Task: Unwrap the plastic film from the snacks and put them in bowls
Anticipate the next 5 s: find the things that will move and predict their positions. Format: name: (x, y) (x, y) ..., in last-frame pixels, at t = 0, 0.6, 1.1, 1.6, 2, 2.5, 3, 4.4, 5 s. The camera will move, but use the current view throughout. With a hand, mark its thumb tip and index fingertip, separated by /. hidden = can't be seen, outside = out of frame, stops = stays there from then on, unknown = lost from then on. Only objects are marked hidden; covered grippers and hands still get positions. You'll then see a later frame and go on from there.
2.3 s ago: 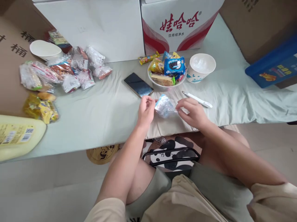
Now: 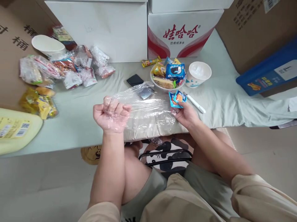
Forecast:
small blue snack packet: (178, 99) (189, 74) (169, 68) (166, 74) stops
clear plastic film: (142, 111) (130, 106) (130, 112) (138, 119) (148, 122) (149, 126) (145, 127) (163, 115) (162, 128)
left hand: (105, 96)/(107, 112) (94, 96)/(98, 110) (93, 99)/(95, 111) (112, 101)/(109, 109) (131, 104)/(129, 102) (133, 118)/(133, 97) (125, 113)/(126, 97) (141, 114)/(138, 104) (141, 102)/(136, 109)
right hand: (176, 102)/(178, 100) (189, 86)/(193, 66) (173, 75)/(170, 62) (165, 100)/(156, 96) (166, 126)/(160, 115) (166, 130)/(162, 110) (160, 120)/(157, 108) (185, 107)/(183, 104) (191, 113)/(182, 117)

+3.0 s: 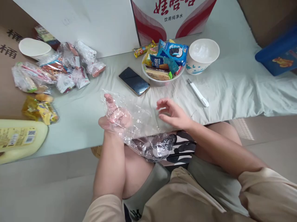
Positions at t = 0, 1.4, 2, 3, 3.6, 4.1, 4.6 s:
clear plastic film: (139, 128) (159, 113) (158, 128) (162, 112) (162, 113) (162, 112) (163, 118)
left hand: (115, 116)/(115, 97) (134, 114)/(131, 103) (131, 101)/(127, 109) (156, 109)/(157, 104) (152, 108)/(149, 101) (156, 108)/(154, 105) (147, 106)/(147, 112)
right hand: (156, 119)/(152, 105) (185, 101)/(182, 97) (190, 109)/(181, 113) (171, 109)/(165, 103) (173, 105)/(175, 90) (169, 108)/(170, 110) (184, 105)/(176, 111)

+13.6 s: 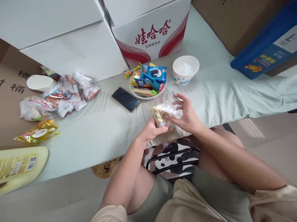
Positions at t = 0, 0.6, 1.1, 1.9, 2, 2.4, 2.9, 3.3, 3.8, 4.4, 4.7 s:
white utility knife: (176, 97) (176, 97) (161, 120) (183, 101) stops
yellow snack packet: (162, 115) (144, 112) (143, 114) (157, 115) (156, 116) (154, 118) (158, 123) (159, 118) (159, 130) (160, 130) (155, 130)
clear plastic film: (167, 113) (146, 113) (144, 114) (159, 116) (158, 116) (153, 116) (157, 125) (157, 118) (151, 129) (142, 126) (129, 127)
left hand: (172, 128)/(167, 117) (152, 117)/(147, 108) (151, 119)/(145, 110) (157, 122)/(147, 106) (156, 122)/(148, 106) (143, 115)/(135, 107) (156, 124)/(151, 131) (149, 119)/(149, 124) (135, 123)/(131, 133) (117, 122)/(118, 134) (84, 124)/(101, 133)
right hand: (168, 115)/(170, 102) (173, 110)/(171, 102) (165, 122)/(163, 123) (168, 124)/(162, 112) (164, 127)/(159, 119) (164, 130)/(164, 134) (159, 147)/(152, 143) (168, 115)/(166, 113) (159, 127)/(154, 121) (159, 122)/(153, 126) (160, 123)/(150, 123)

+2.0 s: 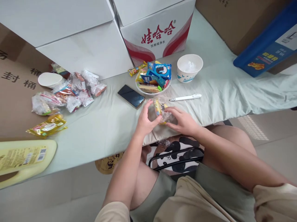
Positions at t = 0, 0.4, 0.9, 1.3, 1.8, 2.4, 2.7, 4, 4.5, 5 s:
yellow snack packet: (161, 111) (159, 112) (163, 117) (164, 112) (164, 123) (165, 123) (160, 123) (136, 84) (138, 86) (139, 85)
clear plastic film: (163, 111) (158, 110) (162, 119) (162, 112) (156, 122) (148, 119) (136, 120) (111, 119) (109, 121) (109, 122)
left hand: (161, 116)/(153, 101) (148, 110)/(141, 102) (161, 118)/(156, 126) (155, 111)/(155, 118) (143, 114)/(138, 124) (126, 113)/(125, 126) (94, 115)/(109, 125) (76, 118)/(92, 128) stops
right hand: (168, 121)/(164, 114) (169, 123)/(169, 128) (164, 139)/(157, 135) (173, 109)/(170, 108) (164, 120)/(159, 115) (164, 116)/(158, 120) (165, 116)/(155, 117) (133, 90)/(130, 82) (138, 94)/(137, 86) (144, 94)/(135, 86)

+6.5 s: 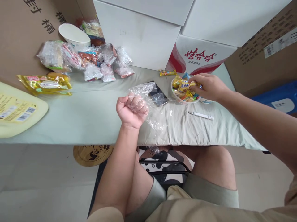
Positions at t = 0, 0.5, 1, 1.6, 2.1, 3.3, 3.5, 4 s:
clear plastic film: (149, 107) (148, 107) (161, 127) (183, 129) (186, 129) (185, 128) (188, 128) (184, 136)
left hand: (125, 88)/(128, 106) (128, 89)/(129, 107) (137, 99)/(141, 116) (176, 115)/(169, 110) (172, 110)/(169, 117) (165, 116)/(160, 114) (166, 110)/(157, 111) (181, 115)/(174, 116)
right hand: (192, 87)/(187, 82) (194, 83)/(190, 77) (177, 121)/(177, 101) (203, 116)/(199, 126) (205, 123)/(201, 114) (210, 122)/(206, 122) (215, 124)/(211, 128) (198, 131)/(189, 120)

